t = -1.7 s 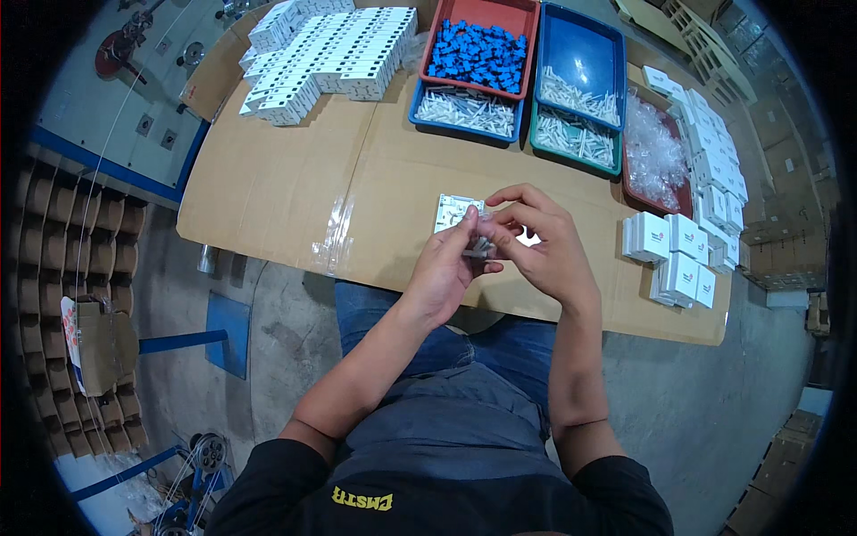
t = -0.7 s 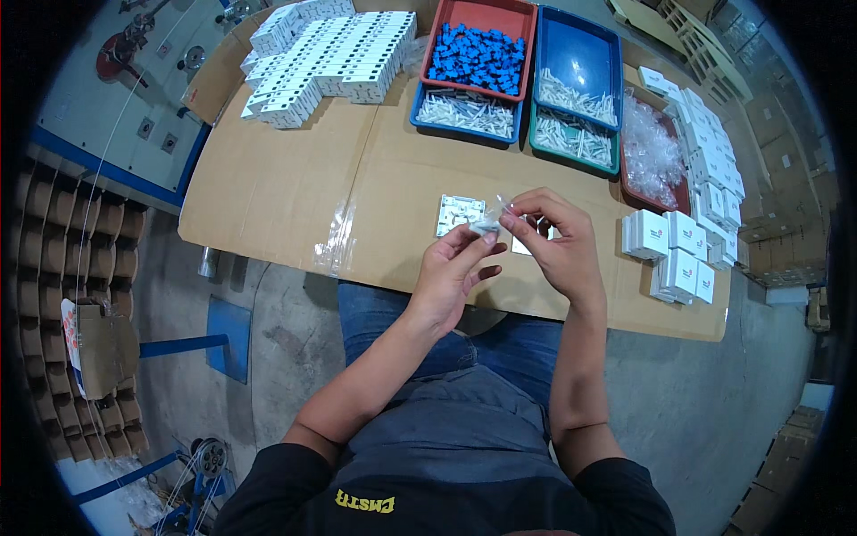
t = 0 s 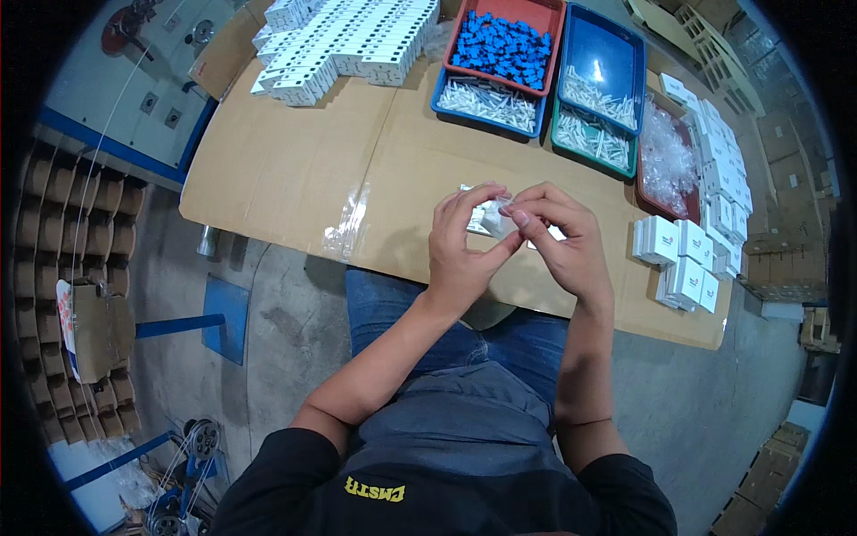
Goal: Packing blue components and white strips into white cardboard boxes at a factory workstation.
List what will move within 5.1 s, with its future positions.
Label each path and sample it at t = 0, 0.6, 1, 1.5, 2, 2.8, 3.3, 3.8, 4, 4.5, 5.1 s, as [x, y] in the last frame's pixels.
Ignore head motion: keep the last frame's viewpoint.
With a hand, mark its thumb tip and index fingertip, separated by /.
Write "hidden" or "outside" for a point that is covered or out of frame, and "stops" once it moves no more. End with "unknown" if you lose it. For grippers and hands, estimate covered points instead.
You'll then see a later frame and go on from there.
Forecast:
small clear plastic bag of white strips: [497, 218] [474, 211] [449, 230] [450, 218] [499, 212] [511, 213] [516, 217] [512, 221] [513, 218] [514, 223] [513, 228]
left hand: [511, 229]/[497, 188] [487, 215]/[480, 189] [460, 236]/[455, 210] [472, 227]/[457, 193] [514, 227]/[504, 186] [515, 221]/[512, 197] [514, 215]/[513, 211] [509, 213]/[502, 203] [507, 215]/[499, 204] [508, 217]/[503, 208] [510, 222]/[508, 214]
right hand: [518, 218]/[510, 209] [507, 189]/[500, 186] [524, 114]/[522, 107] [527, 108]/[531, 103] [522, 208]/[524, 201] [539, 219]/[540, 211] [543, 230]/[537, 212] [534, 217]/[533, 211] [532, 220]/[532, 212] [527, 226]/[529, 216] [523, 229]/[525, 222]

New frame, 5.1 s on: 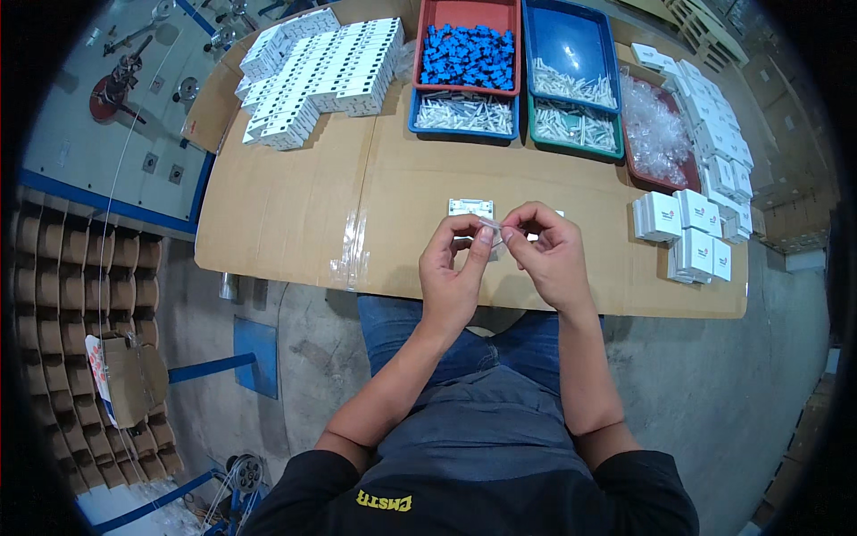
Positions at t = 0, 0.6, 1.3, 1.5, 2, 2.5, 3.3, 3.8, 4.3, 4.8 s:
small clear plastic bag of white strips: [491, 236] [483, 242] [487, 250] [483, 252] [480, 246] [484, 252] [482, 250] [475, 223] stops
left hand: [486, 231]/[485, 224] [475, 232]/[475, 228] [480, 243]/[480, 235] [478, 239]/[478, 233] [474, 237]/[474, 232] [477, 241]/[478, 234] [467, 246]/[474, 238] [465, 228]/[465, 215] [461, 229]/[462, 221] [469, 243]/[462, 230]
right hand: [501, 235]/[503, 228] [492, 241]/[494, 234] [493, 247]/[493, 239] [491, 246]/[491, 239] [487, 246]/[488, 240] [491, 243]/[486, 236] [495, 252]/[493, 244] [486, 223]/[485, 216] [483, 227]/[484, 223] [486, 233]/[487, 232]

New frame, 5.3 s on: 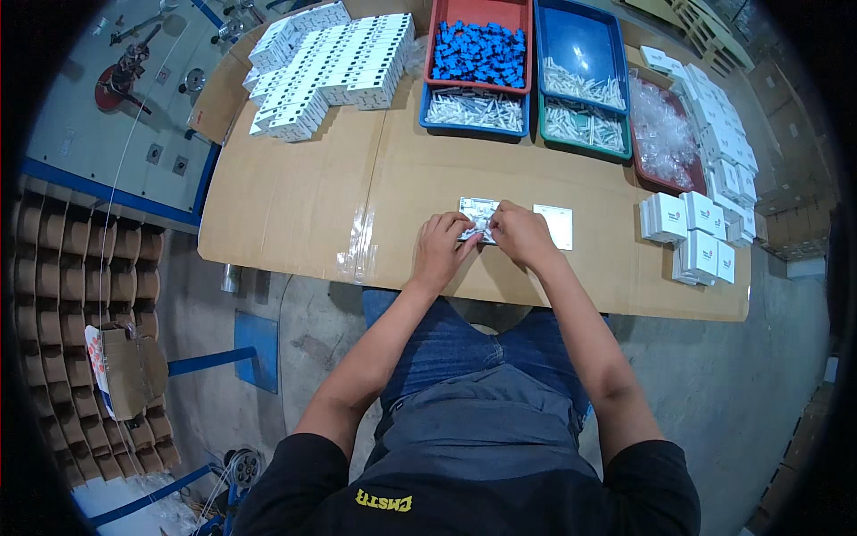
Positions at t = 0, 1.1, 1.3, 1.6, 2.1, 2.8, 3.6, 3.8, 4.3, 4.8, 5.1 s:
small blue plastic component: hidden hidden hidden hidden hidden [502, 31] [502, 75] [513, 106] [517, 183] [471, 206] [464, 205]
left hand: [477, 238]/[469, 226] [470, 247]/[453, 200] stops
right hand: [496, 230]/[496, 227] [494, 229]/[496, 227] [497, 230]/[499, 227] [499, 232]/[501, 227] [520, 99]/[520, 94] [502, 32]/[501, 24] [506, 91]/[503, 77] [512, 122]/[511, 105] [508, 185]/[512, 170] [474, 212]/[470, 195] [468, 212]/[463, 197]

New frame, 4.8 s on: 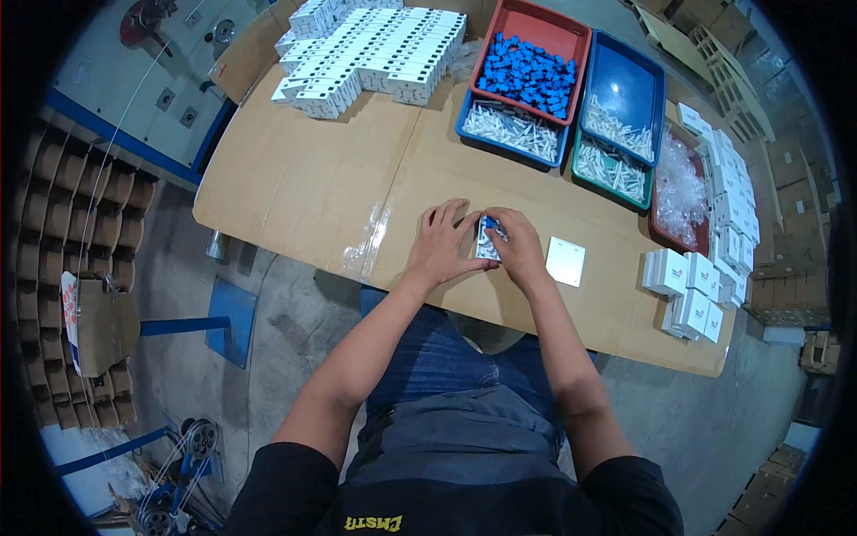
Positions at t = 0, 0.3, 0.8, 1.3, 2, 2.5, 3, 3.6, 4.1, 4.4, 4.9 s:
small clear plastic bag of white strips: [498, 237] [498, 237] [498, 237] [498, 237] [498, 237] [496, 244] [493, 254] [500, 262] [502, 269] [510, 271] hidden
white square plastic box base: [489, 241] [489, 241] [489, 241] [489, 241] [495, 236] [458, 221] [492, 253] [499, 261] [500, 268] [510, 271] [509, 276]
white square box lid: [565, 261] [565, 261] [565, 261] [565, 261] [561, 259] [564, 260] [576, 273] [576, 273] [574, 275] [572, 276] [532, 282]
small blue plastic component: [490, 224] [484, 222] [485, 222] [486, 221] [480, 221] [452, 204] [510, 238] [517, 247] [518, 255] [528, 259] hidden
left hand: [492, 265]/[477, 212] [488, 264]/[474, 213] [489, 261]/[475, 211] [484, 261]/[477, 214] [490, 261]/[473, 212] [453, 224]/[452, 200] [462, 235]/[502, 220] [470, 231]/[511, 230] [473, 241]/[513, 241] [482, 239]/[522, 240] [493, 249]/[529, 252]
right hand: [491, 230]/[491, 213] [485, 229]/[483, 213] [486, 231]/[486, 214] [484, 244]/[487, 220] [555, 272]/[578, 261] [567, 266]/[592, 256] [583, 262]/[576, 247] [611, 259]/[568, 236] [610, 257]/[564, 236] [580, 268]/[565, 234] [498, 311]/[519, 256]

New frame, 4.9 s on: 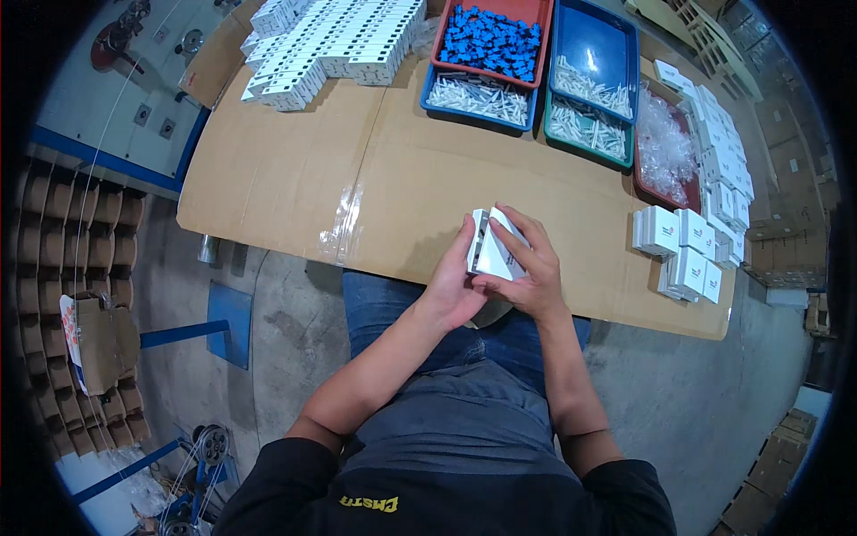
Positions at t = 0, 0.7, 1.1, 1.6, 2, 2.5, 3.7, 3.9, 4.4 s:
white square plastic box base: [482, 243] [488, 248] [487, 248] [488, 249] [488, 253] [507, 246] [529, 249] [532, 253] [531, 257]
white square box lid: [502, 245] [501, 248] [500, 248] [499, 249] [498, 254] [519, 248] [531, 266] [534, 267] [534, 272]
left hand: [465, 217]/[504, 218] [473, 216]/[510, 215] [473, 217]/[509, 210] [474, 221]/[508, 220] [472, 226]/[505, 221] [484, 212]/[523, 208] [513, 266]/[521, 230] [514, 266]/[521, 237] [510, 269]/[520, 240]
right hand: [475, 281]/[491, 222] [476, 284]/[490, 227] [475, 285]/[489, 227] [477, 284]/[485, 229] [475, 288]/[481, 235] [489, 287]/[499, 220] [529, 274]/[538, 239] stops

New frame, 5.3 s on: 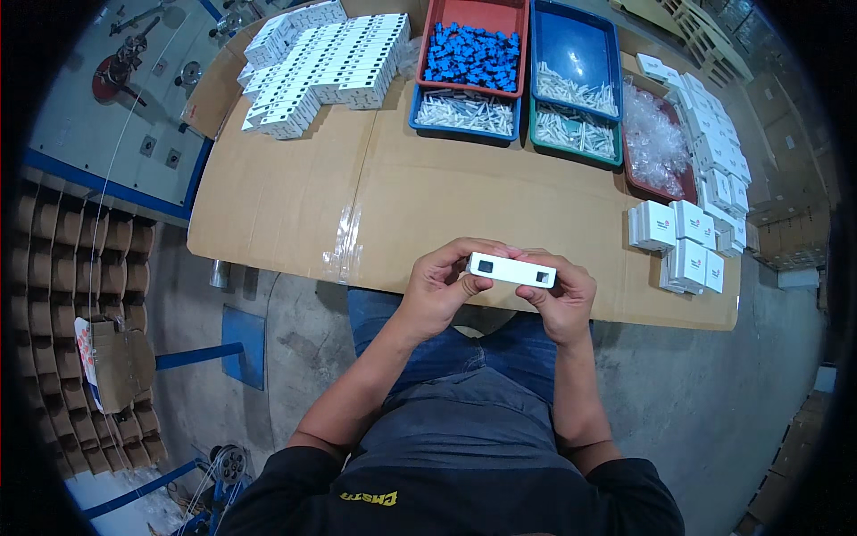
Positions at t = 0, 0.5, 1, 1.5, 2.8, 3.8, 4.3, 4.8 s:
white square plastic box base: [512, 269] [500, 251] [493, 230] [518, 238] [378, 5] [369, 7] hidden hidden
white square box lid: [512, 279] [498, 264] [493, 241] [509, 243] [378, 9] [368, 10] hidden hidden
left hand: [491, 280]/[497, 255] [481, 253]/[489, 230] [486, 247]/[484, 215] [421, 219]/[429, 204] [371, 215]/[340, 194] [370, 215]/[340, 194] [362, 212]/[335, 191] [336, 194]/[326, 187]
right hand: [513, 289]/[519, 258] [507, 276]/[516, 239] [501, 255]/[529, 218] [506, 248]/[522, 206] [383, 6]/outside [377, 8]/[392, 3] [410, 78]/[413, 76] [509, 264]/[506, 263]

